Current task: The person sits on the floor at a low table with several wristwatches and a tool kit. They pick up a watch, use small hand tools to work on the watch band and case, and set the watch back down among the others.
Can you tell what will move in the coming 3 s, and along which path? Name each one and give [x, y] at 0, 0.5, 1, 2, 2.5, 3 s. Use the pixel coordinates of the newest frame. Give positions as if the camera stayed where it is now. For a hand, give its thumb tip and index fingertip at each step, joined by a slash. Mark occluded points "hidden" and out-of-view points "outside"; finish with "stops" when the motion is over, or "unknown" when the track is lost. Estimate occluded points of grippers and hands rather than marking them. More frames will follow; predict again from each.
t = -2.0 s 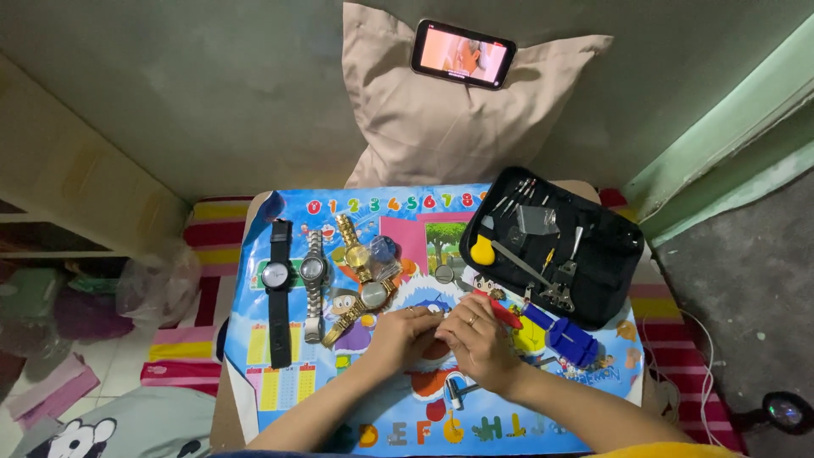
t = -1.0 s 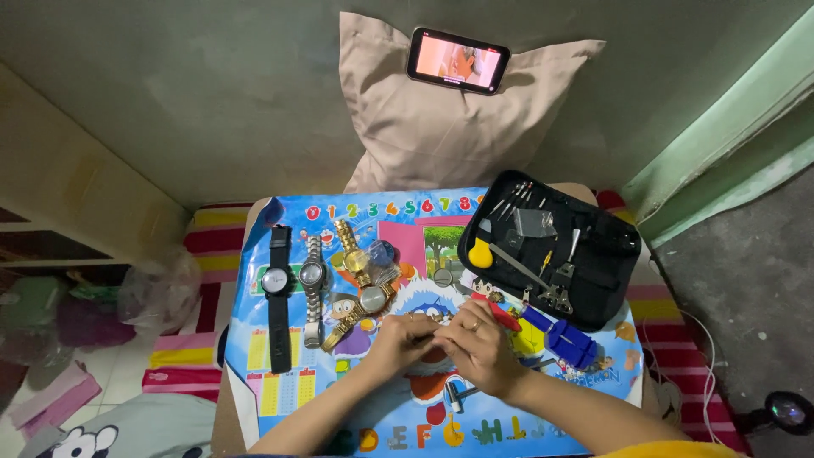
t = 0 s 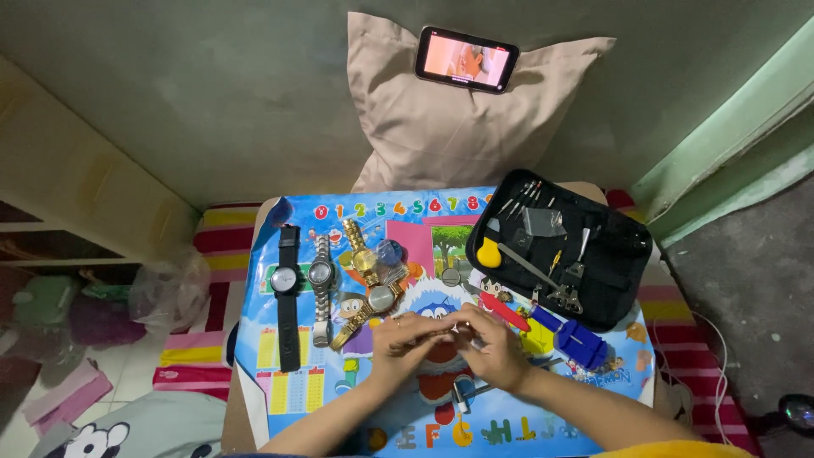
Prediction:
small metal watch piece: [457, 329] [452, 325] [448, 321] [442, 317] stops
left hand: [447, 342]/[451, 322] [454, 352]/[458, 340] [435, 323]/[443, 318] [442, 326]/[443, 293] [531, 454]/[549, 457] [531, 447]/[523, 443]
right hand: [450, 340]/[441, 326] [457, 343]/[448, 340] [460, 301]/[457, 301] [453, 306]/[455, 308] [457, 314]/[456, 313] [454, 324]/[452, 321]

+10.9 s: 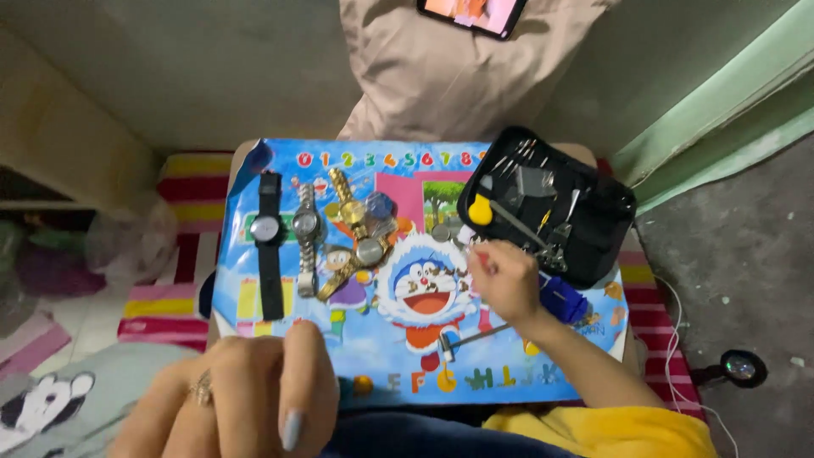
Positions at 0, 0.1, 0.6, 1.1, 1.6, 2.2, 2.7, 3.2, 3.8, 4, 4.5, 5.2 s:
thin metal screwdriver: [481, 260] [488, 248] [527, 282] hidden hidden hidden [455, 278] [474, 266] [475, 281] [463, 272] [452, 273] hidden
left hand: [254, 367]/[265, 398] [285, 445]/outside outside outside [449, 370]/[447, 339] [433, 255]/[431, 245] [435, 255]/[424, 244] [426, 273]/[419, 253] [426, 276]/[418, 261] [438, 255]/[426, 254] [432, 248]/[427, 245] [430, 257]/[430, 245]
right hand: [472, 254]/[470, 253] [479, 251]/[479, 242] [520, 288]/[507, 275] [529, 282]/[519, 270] [485, 260]/[489, 249] [460, 272]/[459, 270] [456, 282]/[449, 274] [467, 256]/[466, 257] [458, 269]/[458, 269] [455, 276]/[451, 270] [447, 276]/[443, 273] [448, 286]/[443, 280]

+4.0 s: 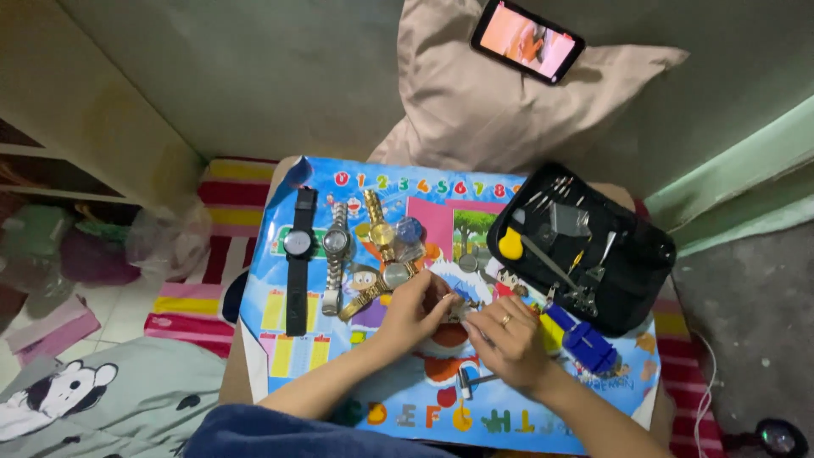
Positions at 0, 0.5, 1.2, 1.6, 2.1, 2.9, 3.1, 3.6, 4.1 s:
left hand: [455, 300]/[443, 298] [450, 291]/[444, 286] [447, 299]/[447, 286] [455, 302]/[463, 295] [465, 318]/[476, 314] [463, 320]/[468, 326] [461, 317]/[466, 324] [451, 304]/[457, 302] [451, 301]/[459, 301]

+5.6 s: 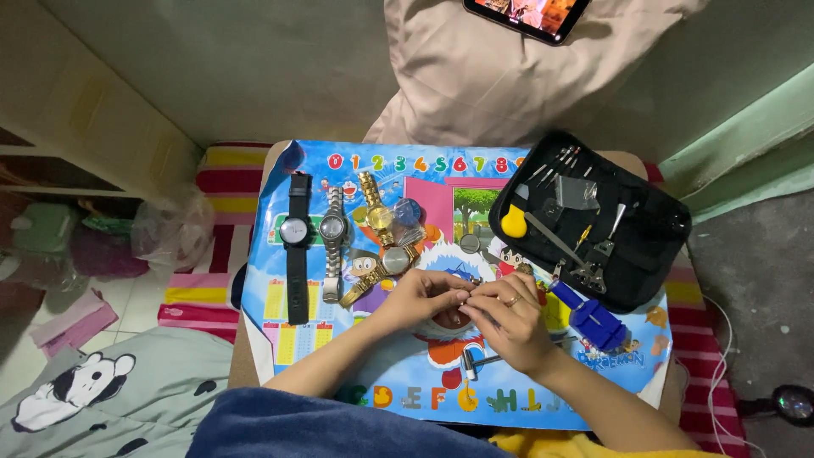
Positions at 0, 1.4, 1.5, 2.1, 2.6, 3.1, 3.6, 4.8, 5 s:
small metal watch piece: [467, 293] [465, 294] [466, 294] [465, 294] [466, 293] [467, 294] [468, 291] [460, 266] [465, 266]
left hand: [462, 296]/[470, 288] [464, 299]/[468, 290] [464, 298]/[469, 290] [464, 300]/[468, 291] [462, 300]/[467, 297] [464, 303]/[469, 299] [464, 299]/[468, 296] [450, 265]/[452, 256] [457, 272]/[458, 265]
right hand: [461, 302]/[467, 305] [473, 297]/[467, 296] [473, 296]/[466, 297] [474, 299]/[466, 298] [469, 300]/[463, 295] [467, 301]/[462, 296] [468, 298]/[464, 293] [495, 266]/[486, 258] [477, 271]/[471, 259]

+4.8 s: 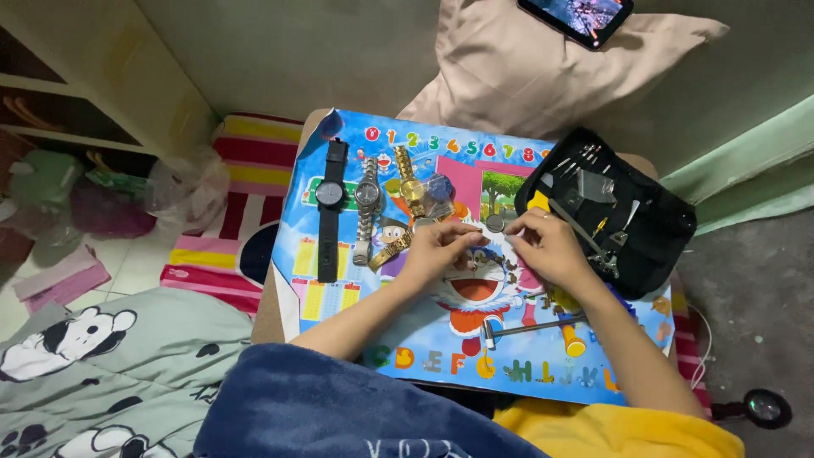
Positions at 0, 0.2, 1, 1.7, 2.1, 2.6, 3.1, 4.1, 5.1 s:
small metal watch piece: [485, 238] [487, 240] [490, 243] [500, 254] [500, 259] [499, 258] [498, 258] [488, 254] [493, 253]
thin metal screwdriver: [509, 234] hidden hidden [509, 250] [517, 250] [512, 248] [513, 254] hidden hidden
left hand: [477, 235]/[476, 229] [482, 243]/[481, 238] [484, 245]/[485, 241] [489, 256]/[493, 250] [489, 265]/[492, 260] [490, 264]/[493, 259] [487, 260]/[490, 255] [482, 262]/[483, 257] [485, 250]/[486, 248]
right hand: [515, 242]/[507, 234] [497, 246]/[493, 235] [493, 247]/[496, 245] [511, 242]/[502, 241] [507, 247]/[504, 245] [506, 247]/[501, 246] [509, 246]/[499, 246] [506, 265]/[495, 249] [510, 260]/[498, 247]

